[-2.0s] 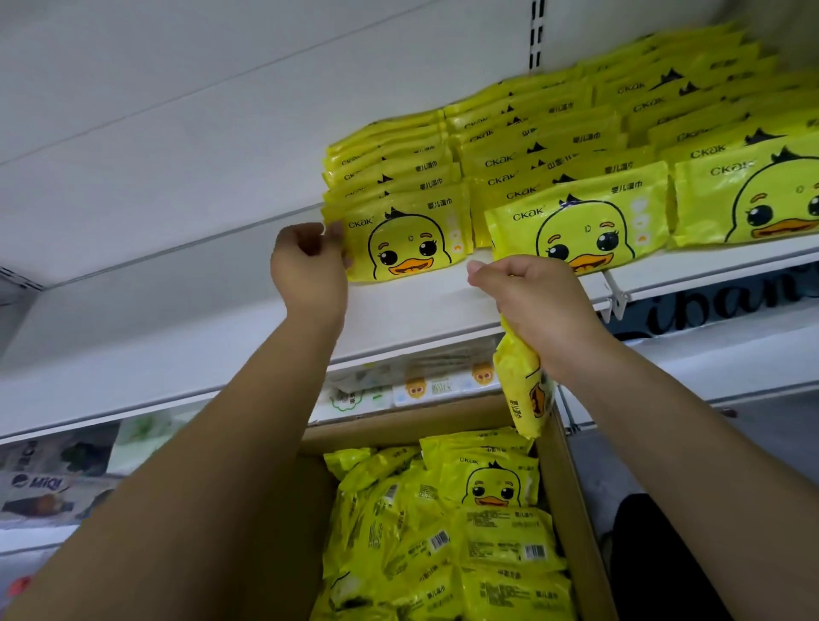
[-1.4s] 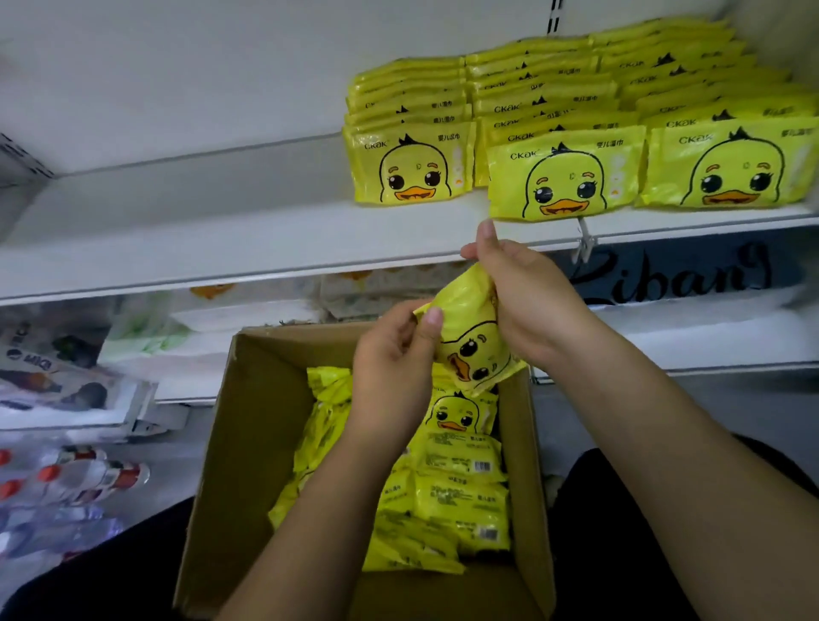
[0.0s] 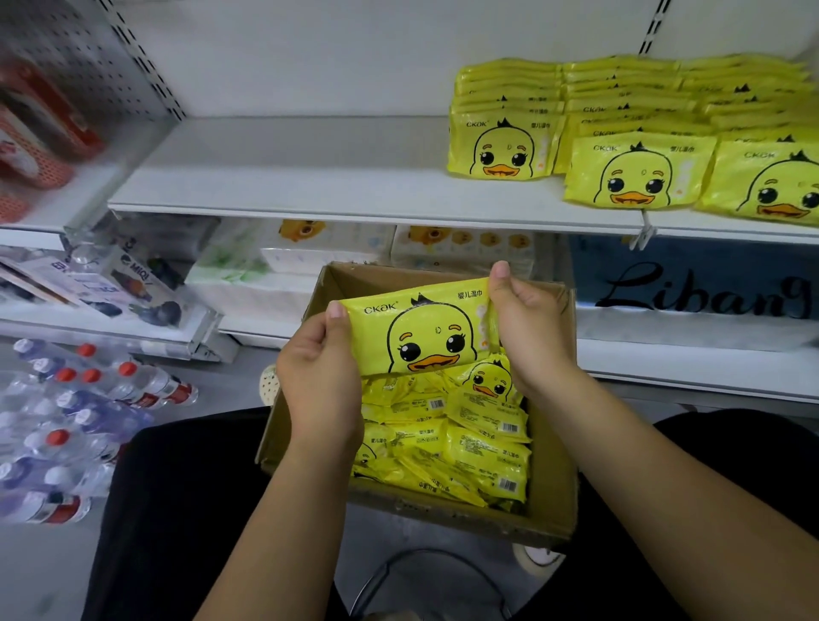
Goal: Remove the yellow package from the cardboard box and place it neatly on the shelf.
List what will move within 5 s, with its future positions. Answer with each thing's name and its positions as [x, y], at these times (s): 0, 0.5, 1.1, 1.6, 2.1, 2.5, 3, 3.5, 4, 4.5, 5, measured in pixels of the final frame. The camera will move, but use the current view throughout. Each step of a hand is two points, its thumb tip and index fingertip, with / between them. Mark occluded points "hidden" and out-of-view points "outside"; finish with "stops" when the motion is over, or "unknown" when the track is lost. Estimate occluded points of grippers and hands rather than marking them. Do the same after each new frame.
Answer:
yellow duck wipes pack: [420, 328] [418, 303] [418, 286] [428, 283] [480, 217] [489, 154] [502, 154] [502, 165] stops
open cardboard box: [425, 407] [425, 407] [425, 407] [425, 407] [425, 407] [425, 407] [425, 407] [425, 407] [431, 407] [466, 397] [475, 385]
left hand: [335, 299]/[359, 329] [357, 316]/[372, 313] [359, 326]/[372, 313] [375, 306]/[383, 300] [469, 229]/[454, 222] [471, 163]/[462, 149] [498, 155]/[457, 157] [470, 177]/[433, 169] [379, 280]/[358, 278] [315, 363]/[284, 360] [298, 361]/[289, 370]
right hand: [497, 263]/[474, 288] [492, 291]/[473, 293] [493, 288]/[482, 289] [503, 278]/[492, 281] [533, 223]/[535, 225] [530, 217]/[545, 201] [525, 225]/[538, 210] [525, 222]/[530, 208] [455, 341]/[460, 325] [394, 407]/[409, 399] [359, 445]/[372, 437]

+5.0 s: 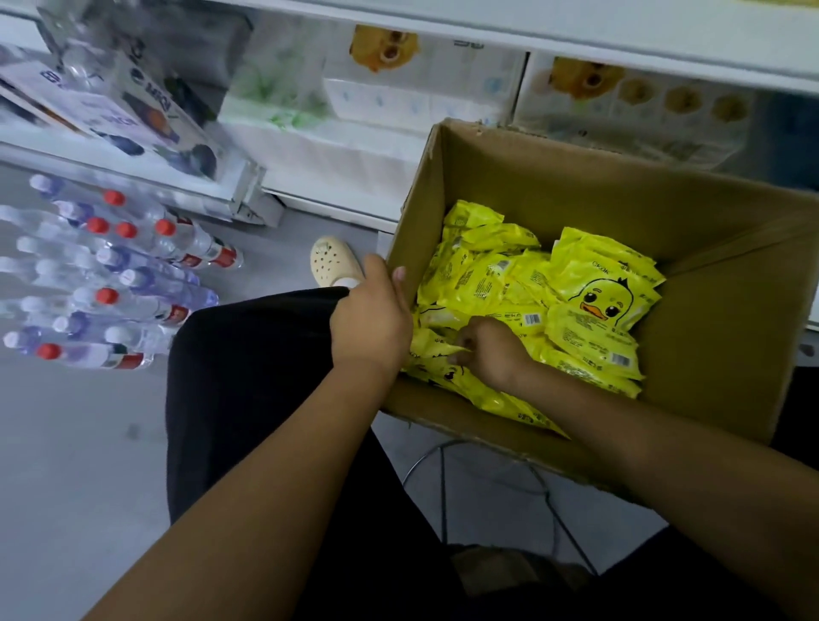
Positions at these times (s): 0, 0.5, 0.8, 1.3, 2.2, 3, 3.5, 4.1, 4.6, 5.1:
yellow duck wipes pack: [435, 343] [529, 341] [553, 372] [536, 387] [575, 372] [704, 311] [705, 310] [784, 269] outside outside
yellow duck wipes pack: hidden [577, 421] [577, 421] [575, 437] outside [699, 599] [751, 601] outside outside outside
open cardboard box: [589, 307] [581, 304] [578, 309] [575, 312] [536, 317] stops
left hand: [398, 268]/[382, 275] [401, 268]/[386, 280] [409, 269]/[385, 275] [408, 271]/[383, 276] [546, 299]/[545, 310] [577, 281]/[571, 287] [589, 261]/[574, 297] [645, 295]/[653, 329] [699, 281]/[723, 310] [814, 108]/[747, 124]
right hand: [445, 360]/[458, 351] [547, 336]/[567, 334] [557, 378]/[577, 345] [539, 392]/[574, 383] [620, 368]/[579, 299] [772, 270]/[712, 246] outside/[768, 220] outside/[812, 200] outside outside

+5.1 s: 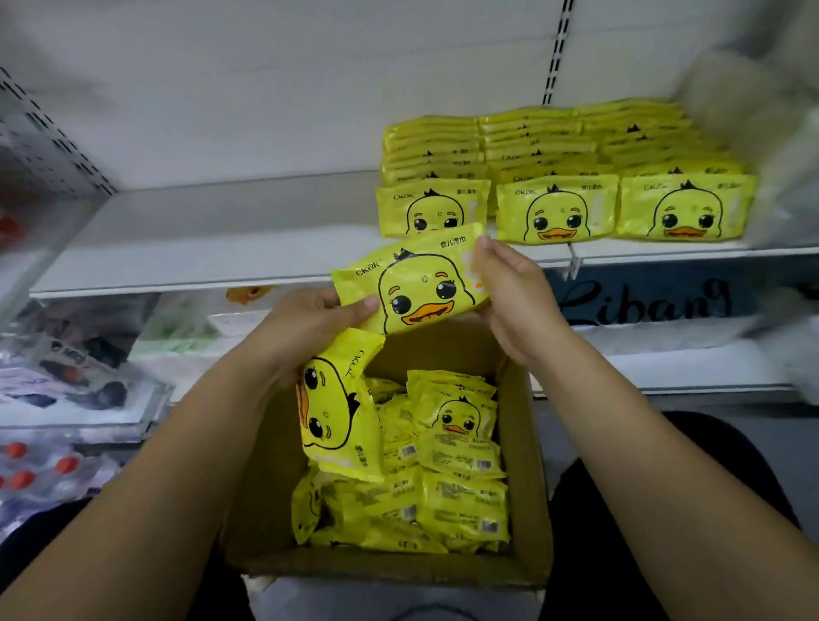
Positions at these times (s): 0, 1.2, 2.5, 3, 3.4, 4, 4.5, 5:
yellow duck wipes pack: [413, 282] [435, 219] stops
yellow duck wipes pack: [340, 407] [368, 270] [261, 268] [227, 262] [214, 244] [198, 207] [220, 199] [310, 158]
left hand: [379, 303]/[382, 308] [401, 214]/[378, 235] [258, 245]/[273, 254] [215, 252]/[233, 253] [202, 251]/[225, 246] [200, 231]/[226, 231] [226, 203]/[244, 198] [293, 254]/[290, 245]
right hand: [470, 235]/[464, 235] [449, 224]/[493, 187] [355, 236]/[347, 245] [317, 220]/[314, 232] [318, 214]/[306, 222] [322, 200]/[312, 200] [286, 216]/[292, 199] [337, 159]/[335, 141]

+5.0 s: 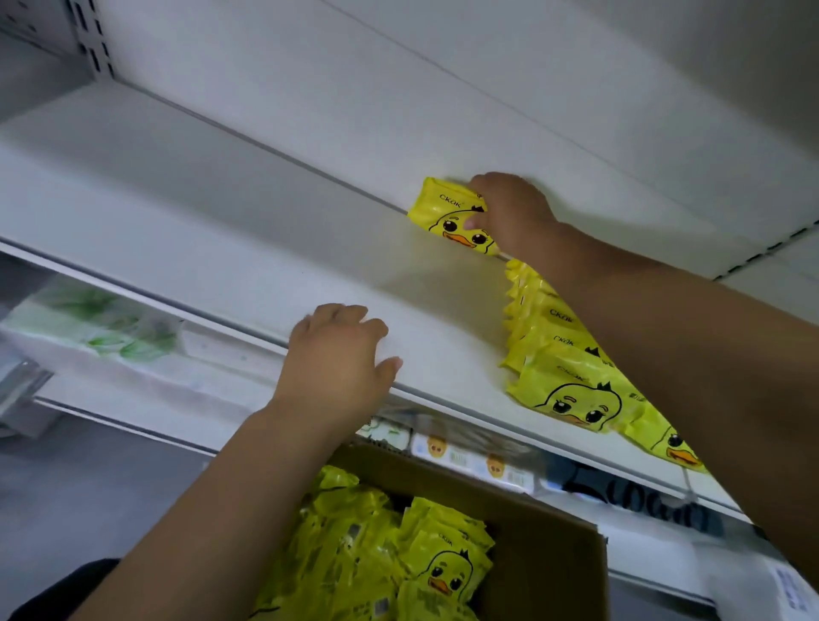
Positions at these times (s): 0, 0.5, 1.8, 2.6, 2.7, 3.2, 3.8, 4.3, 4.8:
yellow duck wipes pack: [454, 218] [457, 220] hidden hidden hidden hidden [465, 204] stops
yellow duck wipes pack: [444, 569] [444, 569] [444, 569] [436, 559] [436, 561] [433, 569] outside outside [469, 599]
open cardboard box: [435, 544] [435, 544] outside outside outside outside outside stops
left hand: [397, 351]/[384, 321] [397, 342]/[385, 319] [345, 549]/[270, 476] [365, 530]/[263, 469] [366, 529]/[264, 468] [370, 529]/[264, 474] [490, 614]/[442, 542] [442, 583]/[431, 593] [390, 453]/[334, 541]
right hand: [466, 224]/[472, 200] [481, 233]/[489, 184] [437, 577]/[463, 532] [443, 575]/[463, 525] [441, 582]/[461, 541] [431, 580]/[453, 536] outside/[448, 596] outside outside/[516, 590]

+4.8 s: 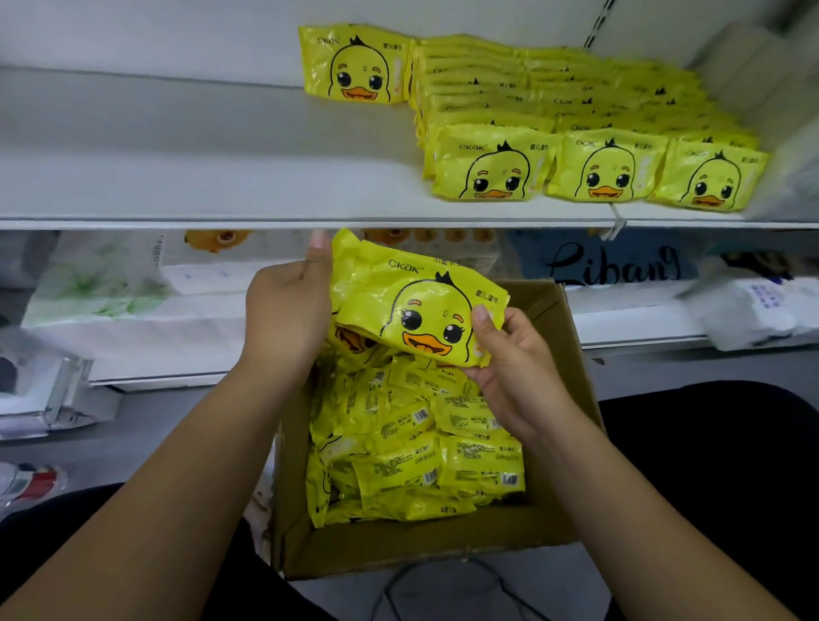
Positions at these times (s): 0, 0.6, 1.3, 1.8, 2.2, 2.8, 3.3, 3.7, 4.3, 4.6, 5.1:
yellow duck wipes pack: [420, 307] [460, 231] [437, 255] [436, 220] [410, 191] [345, 174] [324, 82] [348, 87] [351, 63] stops
yellow duck wipes pack: [354, 335] [337, 336] [347, 358] [332, 373] [327, 347] [284, 309] [294, 259] [301, 225] [312, 229] [304, 232] [392, 255]
left hand: [319, 229]/[300, 293] [336, 207]/[338, 259] [361, 206]/[365, 268] [369, 227]/[354, 285] [329, 190]/[369, 228] [272, 165]/[294, 181] [218, 150]/[263, 202] [205, 143]/[255, 173] [187, 165]/[240, 192] [187, 185]/[230, 217] [337, 220]/[346, 236]
right hand: [467, 305]/[468, 309] [509, 224]/[522, 218] [528, 192]/[499, 234] [530, 171]/[500, 184] [492, 190]/[493, 161] [365, 172]/[366, 155] [343, 98]/[351, 78] [366, 93]/[371, 48] [309, 126]/[327, 143] [350, 230]/[352, 223] [473, 210]/[454, 225]

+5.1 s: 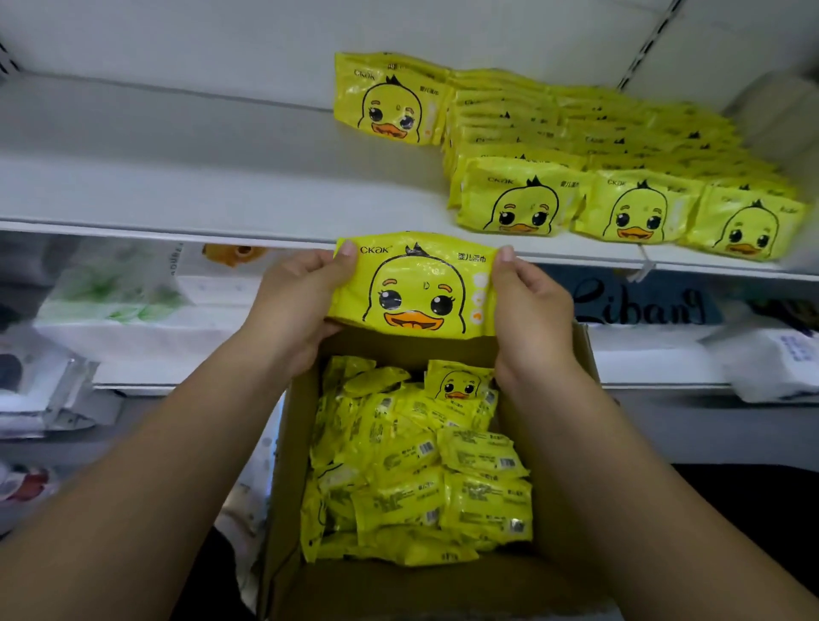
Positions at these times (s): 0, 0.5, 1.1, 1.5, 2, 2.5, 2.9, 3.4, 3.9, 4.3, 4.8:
yellow duck wipes pack: [413, 287] [413, 272] [432, 235] [404, 213] [378, 184] [372, 123] [381, 112] [375, 97] [381, 121] [381, 121] hidden
open cardboard box: [435, 474] [435, 474] [435, 474] [435, 474] [435, 474] [435, 474] [435, 474] [435, 474] [435, 474] [409, 429] [422, 408]
left hand: [358, 246]/[366, 262] [343, 237]/[354, 243] [360, 250]/[381, 245] [336, 223]/[359, 210] [303, 180]/[316, 175] [327, 212]/[317, 208] [317, 193]/[313, 195] [335, 211]/[332, 218] [350, 328]/[328, 287] [318, 365]/[299, 343] [345, 354]/[301, 333]
right hand: [500, 246]/[479, 260] [498, 250]/[477, 254] [523, 245]/[512, 240] [458, 220]/[486, 176] [394, 190]/[398, 173] [382, 123]/[395, 101] [397, 111]/[403, 80] [388, 130]/[398, 96] [398, 323]/[400, 315] [380, 397]/[380, 365] [421, 397]/[406, 378]

